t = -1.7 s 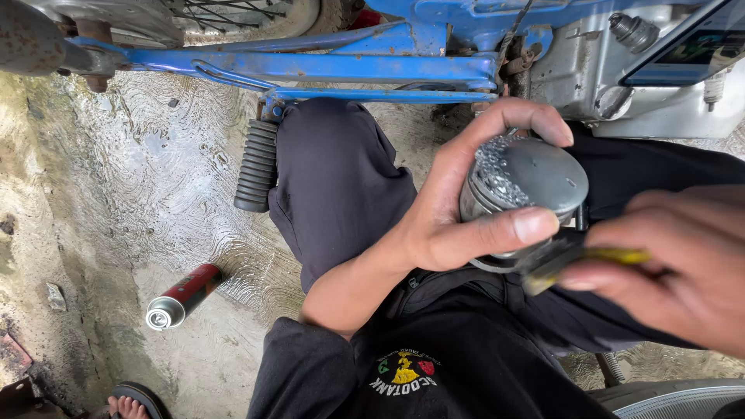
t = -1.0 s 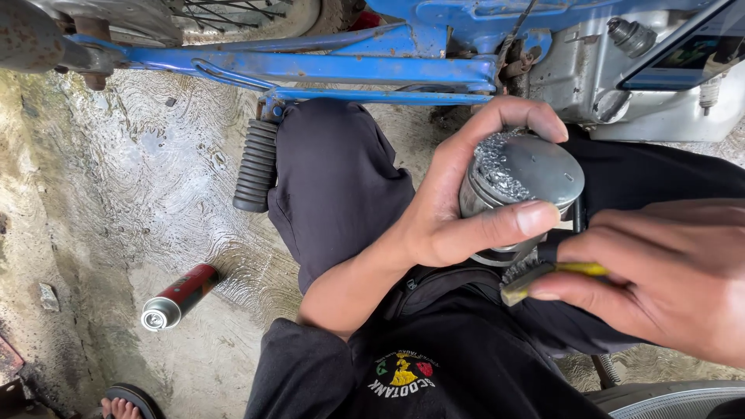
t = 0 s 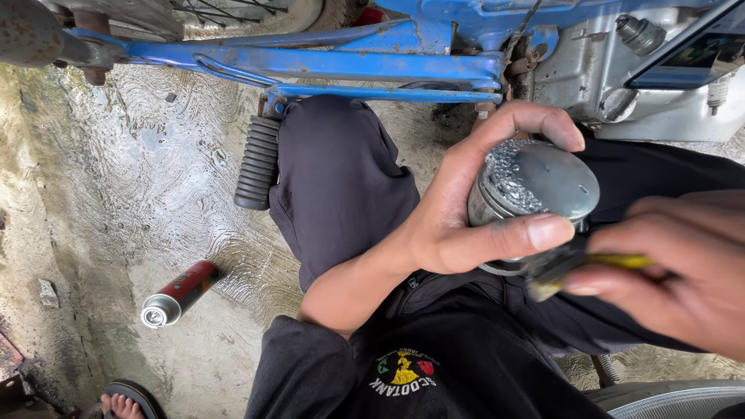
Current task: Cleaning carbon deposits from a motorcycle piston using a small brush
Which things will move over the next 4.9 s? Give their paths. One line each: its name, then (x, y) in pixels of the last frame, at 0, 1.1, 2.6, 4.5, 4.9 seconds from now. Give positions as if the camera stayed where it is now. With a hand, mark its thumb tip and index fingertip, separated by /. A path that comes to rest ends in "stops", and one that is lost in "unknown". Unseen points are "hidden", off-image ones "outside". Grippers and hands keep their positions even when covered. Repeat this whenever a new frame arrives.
gray metal piston: (533, 196) (538, 197) (570, 163) (571, 104) (549, 137)
small yellow-handled wire brush: (573, 265) (593, 257) (616, 255) (626, 174) (600, 198)
left hand: (553, 229)/(571, 141) (558, 229)/(573, 141) (595, 179)/(603, 114) (622, 102)/(651, 26) (591, 146)/(616, 107)
right hand: (563, 280)/(575, 255) (583, 273)/(608, 240) (610, 273)/(625, 273) (617, 178)/(647, 204) (595, 211)/(620, 225)

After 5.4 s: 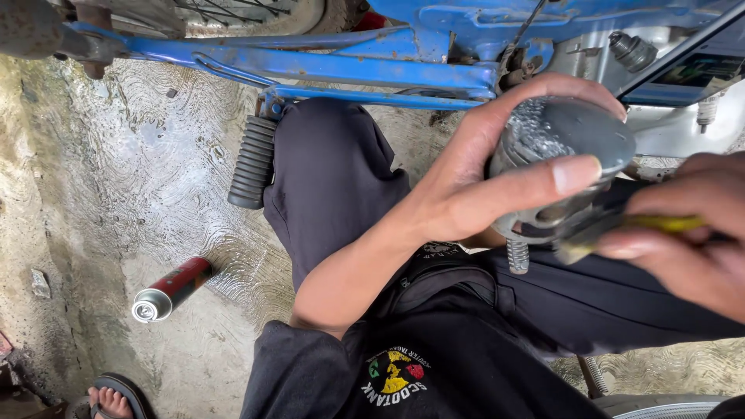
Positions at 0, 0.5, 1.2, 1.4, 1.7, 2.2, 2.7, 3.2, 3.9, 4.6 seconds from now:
gray metal piston: (562, 157) (571, 157) (567, 164) (565, 166) (564, 160) (561, 153) (556, 152) (548, 147) stops
small yellow-handled wire brush: (605, 229) (618, 236) (657, 213) (653, 213) (660, 201) (658, 193) (629, 203) (626, 200) stops
left hand: (581, 169)/(616, 116) (588, 174)/(628, 99) (585, 165)/(623, 106) (581, 167)/(616, 102) (583, 156)/(609, 95) (576, 148)/(601, 82) (568, 136)/(595, 84) (558, 136)/(576, 73) (551, 128)/(572, 68) (558, 128)/(569, 71)
right hand: (602, 247)/(618, 212) (621, 247)/(633, 215) (670, 204)/(674, 206) (660, 206)/(658, 233) (675, 198)/(677, 208) (674, 192)/(683, 184) (632, 202)/(667, 240) (627, 196)/(660, 235) (625, 195)/(642, 197) (620, 196)/(644, 227)

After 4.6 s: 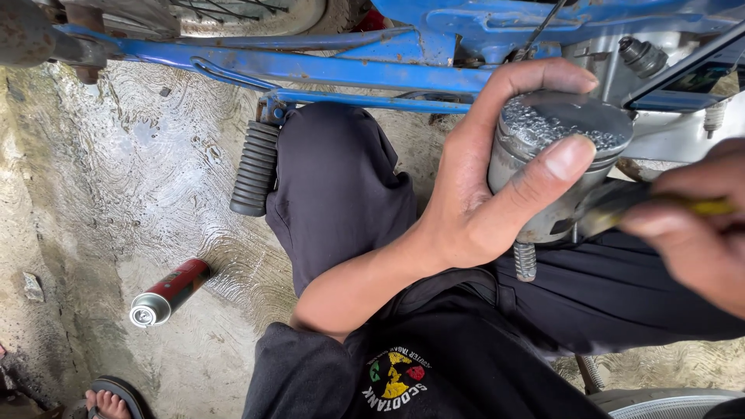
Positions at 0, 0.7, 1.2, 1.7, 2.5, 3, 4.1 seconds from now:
gray metal piston: (559, 161) (543, 148) (495, 142) (498, 148) (533, 151) (519, 150) (543, 150)
small yellow-handled wire brush: (624, 208) (564, 240) (582, 225) (617, 203) (576, 243) (568, 260) (527, 281)
left hand: (572, 147)/(581, 87) (561, 136)/(548, 70) (500, 146)/(489, 65) (489, 149)/(479, 74) (577, 164)/(533, 75) (521, 139)/(524, 75) (565, 136)/(564, 82)
right hand: (625, 204)/(647, 235) (557, 248)/(591, 234) (576, 225)/(594, 217) (640, 202)/(648, 217) (573, 246)/(599, 233) (569, 260)/(590, 253) (519, 288)/(578, 275)

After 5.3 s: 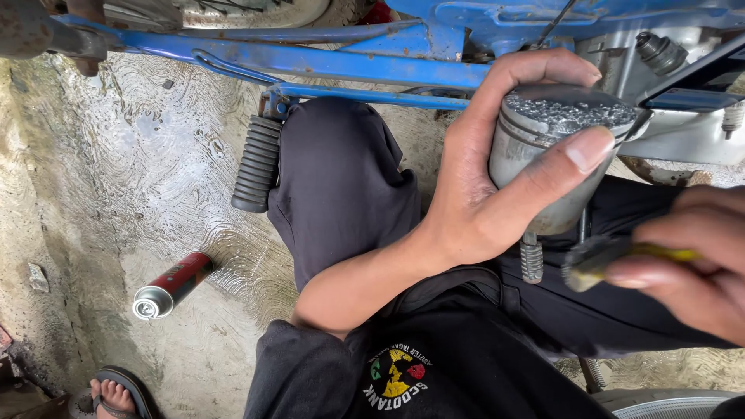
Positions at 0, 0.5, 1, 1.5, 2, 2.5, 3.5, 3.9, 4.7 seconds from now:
gray metal piston: (559, 151) (552, 152) (514, 149) (513, 142) (491, 131) (513, 136) (532, 130) (548, 132) (560, 149)
small yellow-handled wire brush: (611, 257) (629, 231) (609, 223) (609, 228) (614, 230) (615, 227) (611, 229) (624, 234) (616, 233)
left hand: (595, 144)/(589, 80) (577, 148)/(570, 77) (539, 156)/(517, 78) (534, 140)/(513, 68) (517, 132)/(492, 63) (548, 133)/(522, 62) (564, 127)/(536, 59) (576, 119)/(543, 50) (591, 144)/(571, 78)
right hand: (610, 264)/(642, 254) (623, 241)/(646, 214) (597, 241)/(621, 220) (613, 230)/(627, 208) (626, 230)/(632, 201) (625, 231)/(631, 202) (616, 229)/(625, 207) (626, 237)/(631, 215) (609, 235)/(627, 228)

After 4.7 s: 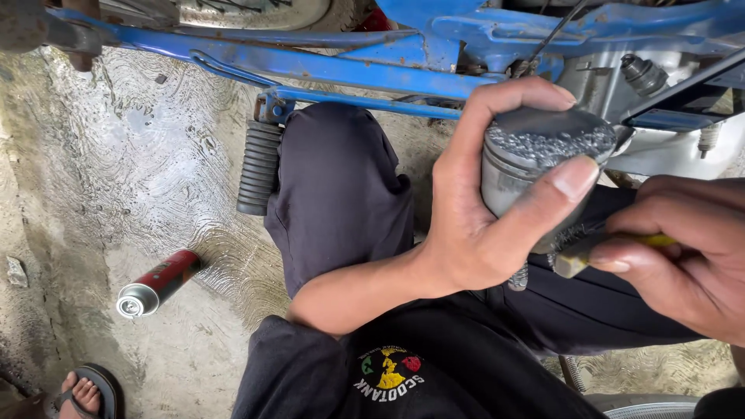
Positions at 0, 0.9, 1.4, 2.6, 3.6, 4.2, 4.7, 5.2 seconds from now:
gray metal piston: (545, 169) (540, 176) (543, 183) (538, 189) (547, 199) (537, 194) (537, 195) (553, 205)
small yellow-handled wire brush: (597, 248) (596, 252) (596, 261) (587, 258) (581, 269) (598, 244) (580, 279) (564, 290)
left hand: (573, 166)/(557, 102) (579, 176)/(566, 111) (577, 181)/(561, 117) (577, 198)/(563, 123) (577, 198)/(564, 130) (553, 178)/(547, 118) (556, 184)/(547, 122) (573, 200)/(570, 136)
right hand: (590, 249)/(608, 243) (582, 260)/(611, 254) (581, 264)/(609, 260) (579, 263)/(606, 263) (574, 273)/(597, 269) (589, 257)/(606, 252) (577, 284)/(603, 271) (570, 295)/(599, 274)

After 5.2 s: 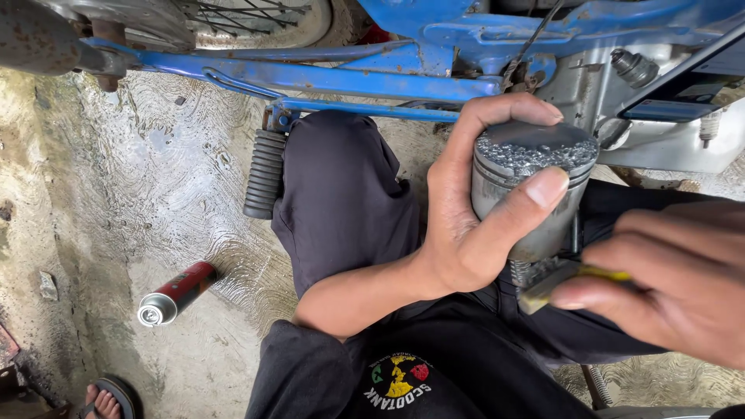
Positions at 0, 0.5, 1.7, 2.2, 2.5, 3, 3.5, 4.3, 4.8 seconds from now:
gray metal piston: (532, 186) (531, 186) (558, 200) (578, 234) (576, 240) (576, 249) (579, 251) (572, 277) (559, 271)
small yellow-handled wire brush: (562, 279) (580, 281) hidden (626, 300) (616, 303) (623, 305) (621, 302) (616, 294) (574, 333)
left hand: (548, 179)/(545, 120) (538, 180)/(541, 117) (586, 233)/(573, 132) (620, 295)/(624, 193) (622, 302)/(630, 201) (603, 300)/(630, 212) (610, 303)/(637, 218) (583, 310)/(635, 241) (548, 317)/(618, 236)

